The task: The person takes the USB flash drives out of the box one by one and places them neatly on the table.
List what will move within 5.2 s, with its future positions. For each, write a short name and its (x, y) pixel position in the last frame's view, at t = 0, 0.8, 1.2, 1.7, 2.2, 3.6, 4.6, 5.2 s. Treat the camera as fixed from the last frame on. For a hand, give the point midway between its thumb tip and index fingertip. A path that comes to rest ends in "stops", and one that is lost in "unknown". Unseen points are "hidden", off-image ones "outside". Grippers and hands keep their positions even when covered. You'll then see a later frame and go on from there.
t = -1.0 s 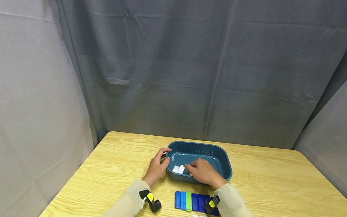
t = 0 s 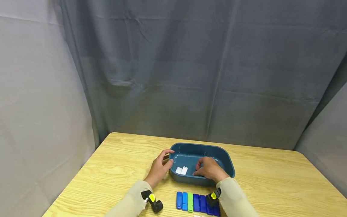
white USB flash drive with rounded ends: hidden (200, 168) (199, 168) (205, 166) (201, 180) outside stops
right hand: (200, 171) (201, 170) (202, 167) (207, 164) (202, 179) outside stops

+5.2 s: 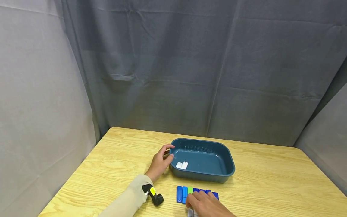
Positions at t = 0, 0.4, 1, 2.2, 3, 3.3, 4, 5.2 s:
right hand: (190, 213) (190, 213) (187, 189) (186, 161) (185, 164) (188, 166) (185, 165) (189, 161)

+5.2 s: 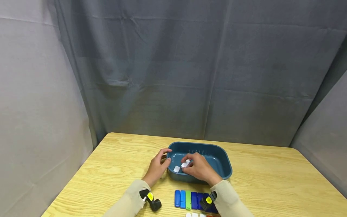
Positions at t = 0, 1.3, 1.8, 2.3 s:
white rectangular USB flash drive: (185, 164) (181, 194) (173, 216) outside
right hand: (186, 164) (182, 194) (182, 206) outside

